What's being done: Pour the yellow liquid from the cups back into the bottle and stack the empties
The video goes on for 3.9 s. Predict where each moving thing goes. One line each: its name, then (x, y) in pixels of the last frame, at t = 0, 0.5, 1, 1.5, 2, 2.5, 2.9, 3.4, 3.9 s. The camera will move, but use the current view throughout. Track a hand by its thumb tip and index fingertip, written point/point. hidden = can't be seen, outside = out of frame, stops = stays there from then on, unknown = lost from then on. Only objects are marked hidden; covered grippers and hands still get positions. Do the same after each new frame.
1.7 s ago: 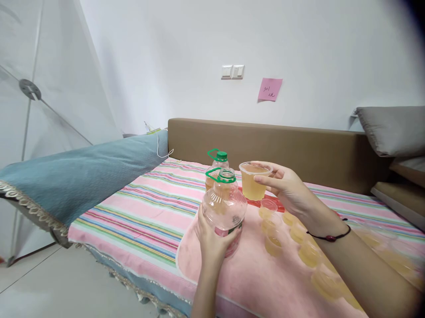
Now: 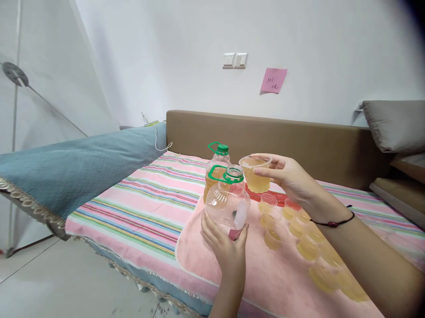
clear plastic cup: (256, 174) (257, 172) (256, 170) (258, 168) (258, 167) (258, 164) (257, 162) (257, 161) (256, 157)
right hand: (252, 170)/(250, 157) (250, 169)/(248, 156) (250, 170)/(246, 155) (250, 170)/(244, 156) (249, 168)/(244, 156) (248, 167)/(242, 157) (246, 168)/(240, 160) (244, 169)/(241, 162) (240, 168)/(245, 163)

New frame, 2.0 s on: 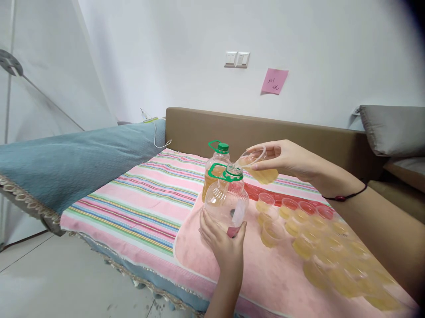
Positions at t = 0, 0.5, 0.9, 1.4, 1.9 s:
clear plastic cup: (259, 165) (259, 163) (258, 161) (258, 159) (258, 156)
right hand: (250, 166)/(245, 155) (249, 165)/(243, 156) (247, 166)/(241, 158) (246, 167)/(242, 160) (241, 166)/(246, 162)

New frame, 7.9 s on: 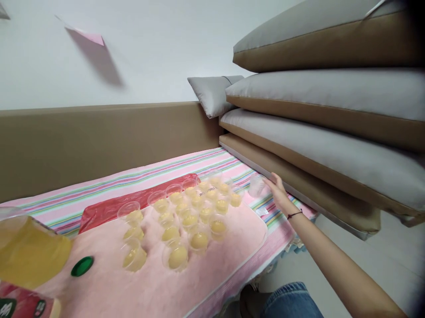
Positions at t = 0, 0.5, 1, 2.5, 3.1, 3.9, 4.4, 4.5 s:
right hand: (264, 180)/(270, 175) (245, 220)/(246, 223) (221, 247)/(225, 223) (215, 237)/(219, 210) (212, 239)/(214, 214) (215, 238)/(216, 215) (218, 236)/(216, 215) (219, 236)/(216, 215)

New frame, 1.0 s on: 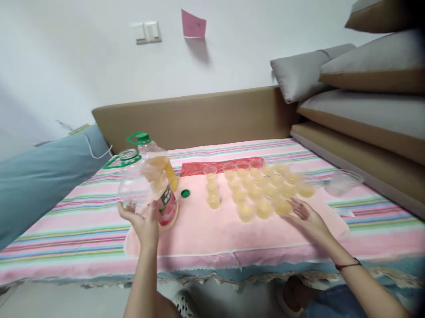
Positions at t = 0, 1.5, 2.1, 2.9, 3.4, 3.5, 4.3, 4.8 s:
clear plastic cup: (283, 206) (289, 192) (283, 195) stops
clear plastic cup: (246, 211) (246, 211) (245, 209) (246, 200) (248, 199) (248, 199) (250, 198) (251, 197)
left hand: (156, 200)/(119, 200) (201, 209)/(186, 200) (252, 213)/(240, 200) (251, 203)/(248, 187) (252, 203)/(250, 185) (252, 203)/(250, 185) (253, 203)/(253, 184) (252, 203)/(253, 183)
right hand: (283, 213)/(288, 199) (284, 198)/(290, 181) (278, 200)/(283, 183) (281, 201)/(285, 184) (284, 201)/(285, 184) (285, 202)/(285, 184) stops

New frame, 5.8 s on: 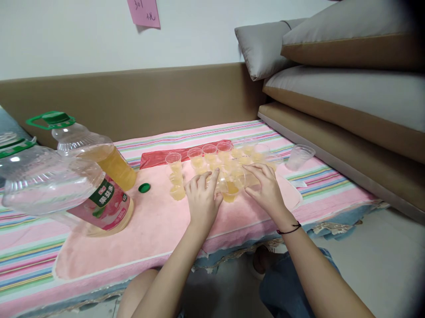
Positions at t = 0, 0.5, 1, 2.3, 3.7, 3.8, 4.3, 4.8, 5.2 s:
clear plastic cup: (248, 179) (248, 180) (252, 179) (186, 174) (180, 181) (180, 181) (180, 181) (183, 180) (185, 180)
clear plastic cup: (214, 185) (214, 185) (212, 186) (148, 185) (154, 187) stops
left hand: (215, 192)/(217, 171) (215, 191)/(216, 170) (214, 189)/(209, 172) (158, 187)/(145, 173) (155, 193)/(161, 175) (155, 193)/(162, 176) (152, 191)/(164, 176) (152, 197)/(160, 177) (153, 197)/(157, 178)
right hand: (250, 185)/(242, 167) (249, 185)/(242, 166) (245, 184)/(248, 166) (179, 182)/(188, 167) (181, 184)/(173, 173) (181, 184)/(173, 173) (185, 184)/(174, 174) (187, 185)/(177, 173) (188, 185)/(181, 173)

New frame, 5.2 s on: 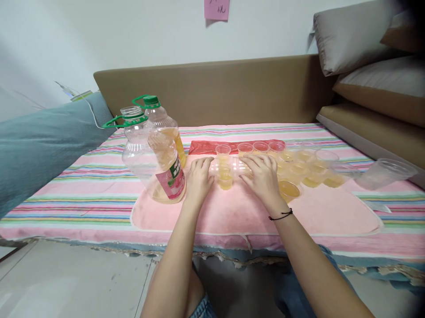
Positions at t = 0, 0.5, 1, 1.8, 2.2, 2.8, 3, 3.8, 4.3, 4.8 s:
clear plastic cup: (242, 167) (249, 166) (267, 158) (265, 172) (254, 174) (261, 175) (261, 176) (263, 187) (275, 183) (273, 186)
clear plastic cup: (209, 168) (206, 169) (229, 176) (242, 184) (242, 184) (242, 186) (243, 186) (248, 191) (261, 183) (260, 185)
left hand: (209, 176)/(215, 160) (211, 175)/(211, 158) (243, 188)/(225, 166) (260, 195)/(245, 173) (260, 193)/(246, 173) (262, 195)/(250, 175) (261, 195)/(250, 176) (268, 209)/(247, 170) (253, 190)/(247, 175) (252, 190)/(244, 172)
right hand: (243, 173)/(239, 159) (247, 172)/(245, 158) (261, 163)/(268, 146) (259, 175)/(259, 162) (261, 178)/(259, 161) (262, 182)/(266, 160) (262, 184)/(264, 161) (274, 198)/(277, 164) (292, 196)/(298, 160) (286, 200)/(292, 162)

